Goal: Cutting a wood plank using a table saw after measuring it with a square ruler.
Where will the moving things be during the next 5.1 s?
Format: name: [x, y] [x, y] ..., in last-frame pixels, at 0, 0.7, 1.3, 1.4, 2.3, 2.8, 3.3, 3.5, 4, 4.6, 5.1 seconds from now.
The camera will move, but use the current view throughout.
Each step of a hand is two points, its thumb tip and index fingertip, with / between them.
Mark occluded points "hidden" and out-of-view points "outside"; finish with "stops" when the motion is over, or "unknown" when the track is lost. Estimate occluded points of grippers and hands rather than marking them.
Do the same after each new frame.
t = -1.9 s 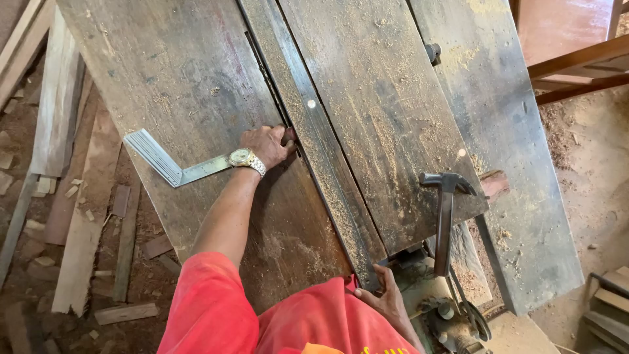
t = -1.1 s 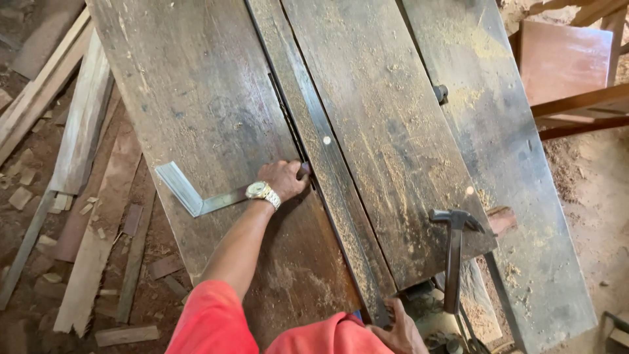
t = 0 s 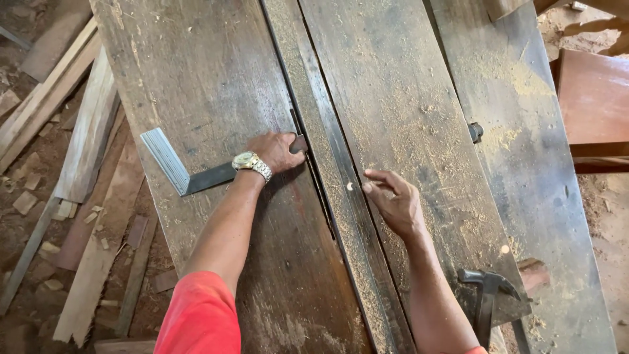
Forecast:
steel try square: [206, 179] [206, 179] [202, 177] [201, 178] [202, 177] [205, 178] [206, 178] [207, 178] [209, 216] [222, 237] [221, 234]
long metal saw fence: [328, 159] [329, 158] [326, 161] [325, 163] [331, 158] [332, 159] [331, 157] [335, 151] [335, 151] [320, 137] [318, 136]
left hand: [297, 156]/[284, 156] [299, 154]/[284, 155] [305, 160]/[290, 152] [305, 161]/[289, 154] [307, 159]/[284, 158] [307, 157]/[288, 154] [310, 160]/[292, 154] [310, 159]/[295, 154] [305, 174]/[289, 168] [314, 208]/[301, 204] [319, 208]/[301, 207]
right hand: [366, 183]/[367, 173] [363, 178]/[363, 169] [315, 99]/[326, 83] [298, 91]/[314, 71] [288, 52]/[285, 39] [288, 55]/[284, 44] [276, 56]/[289, 41] [314, 107]/[321, 94] [425, 299]/[428, 288] outside/[406, 350] outside/[397, 336]

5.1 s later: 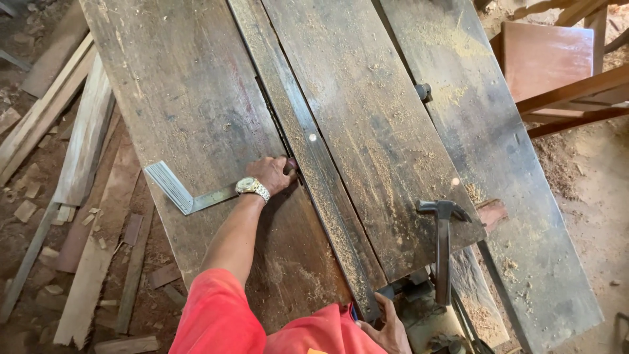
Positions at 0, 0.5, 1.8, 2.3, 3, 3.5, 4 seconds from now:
steel try square: [209, 199] [209, 201] [212, 200] [214, 202] [183, 136] [186, 125] [184, 129]
left hand: [295, 174]/[279, 175] [295, 175]/[280, 177] [295, 174]/[285, 174] [290, 174]/[283, 179] [262, 107]/[253, 110] [266, 105]/[253, 107] [268, 112]/[256, 111]
right hand: [358, 322]/[377, 293] [358, 322]/[375, 294] [360, 321]/[379, 296] [362, 321]/[382, 296] [369, 319]/[376, 304] [371, 321]/[374, 308] [366, 300]/[365, 282]

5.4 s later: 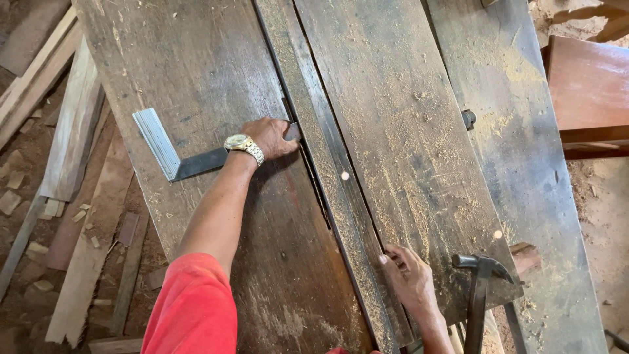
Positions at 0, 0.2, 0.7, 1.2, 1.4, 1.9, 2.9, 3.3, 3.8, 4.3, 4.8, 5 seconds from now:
steel try square: [197, 165] [196, 165] [197, 163] [198, 165] [195, 163] [208, 213] [211, 230] stops
long metal saw fence: [323, 150] [322, 151] [325, 151] [327, 152] [319, 150] [319, 150] [319, 150] [312, 150] [310, 148] [307, 143] stops
left hand: [291, 145]/[276, 144] [290, 146]/[275, 145] [292, 146]/[275, 146] [293, 146]/[276, 146] [292, 143]/[275, 144] [303, 194]/[291, 191] [306, 197]/[289, 200] [307, 198]/[291, 197] [310, 198]/[292, 197] [303, 195]/[292, 194] [307, 195]/[292, 195] [309, 196]/[293, 196]
right hand: [386, 258]/[389, 247] [385, 258]/[386, 247] [383, 253]/[385, 244] [378, 251]/[380, 242] [382, 251]/[384, 242] [404, 289]/[404, 282] [402, 340]/[405, 338] [375, 351]/[393, 325] [371, 348]/[391, 318] stops

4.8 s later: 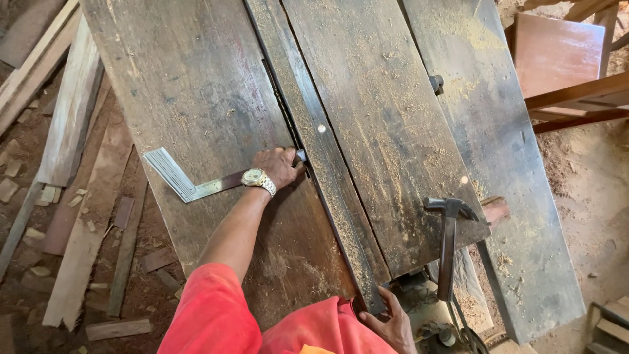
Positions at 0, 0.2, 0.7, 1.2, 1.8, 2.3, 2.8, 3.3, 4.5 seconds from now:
steel try square: [211, 187] [212, 187] [214, 186] [216, 194] [199, 248] [256, 218] stops
long metal saw fence: [303, 108] [304, 108] [305, 107] [307, 107] [317, 96] stops
left hand: [304, 163]/[290, 164] [305, 163]/[291, 165] [306, 161]/[289, 168] [300, 162]/[286, 169] [290, 170]/[270, 170] [335, 179]/[325, 175] [386, 240]/[366, 224] [369, 279]/[373, 247] [359, 274]/[378, 275]
right hand: [361, 314]/[381, 287] [363, 314]/[381, 287] [363, 313]/[381, 286] [361, 311]/[380, 287] [374, 303]/[381, 288] [385, 306]/[380, 300] [374, 311]/[383, 297] [371, 317]/[382, 301] [364, 305]/[380, 288]

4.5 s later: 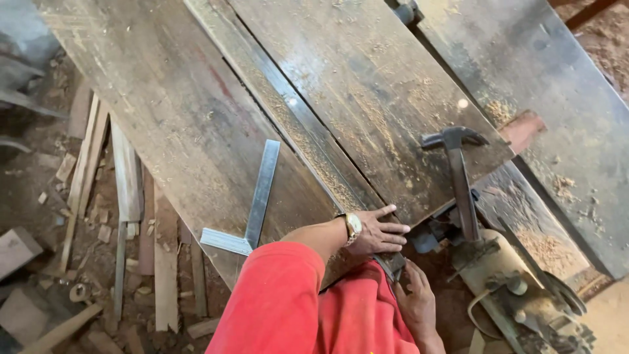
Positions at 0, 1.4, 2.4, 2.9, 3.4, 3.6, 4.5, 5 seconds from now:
right hand: [394, 281]/[406, 260] [391, 280]/[415, 254] [388, 282]/[415, 258] [392, 282]/[411, 259] [405, 283]/[407, 265] [405, 281]/[408, 266] [411, 276]/[409, 269] [423, 271]/[406, 284]

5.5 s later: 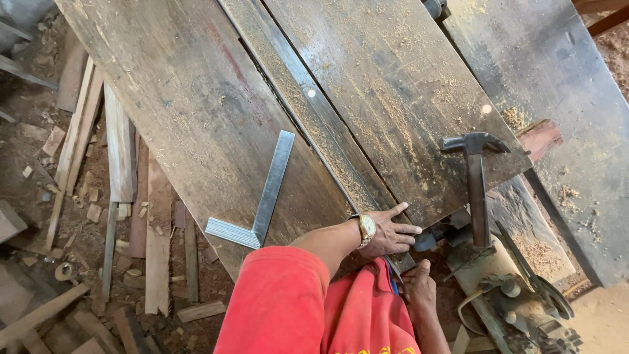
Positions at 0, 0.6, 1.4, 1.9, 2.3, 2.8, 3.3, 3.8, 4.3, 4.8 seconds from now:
right hand: [428, 261]/[405, 275] [427, 257]/[404, 276] [425, 259]/[406, 279] [414, 267]/[404, 269] [419, 269]/[407, 264] [419, 261]/[394, 276] [423, 262]/[399, 278] [422, 265]/[405, 280] [395, 283]/[420, 259] [396, 281]/[419, 266]

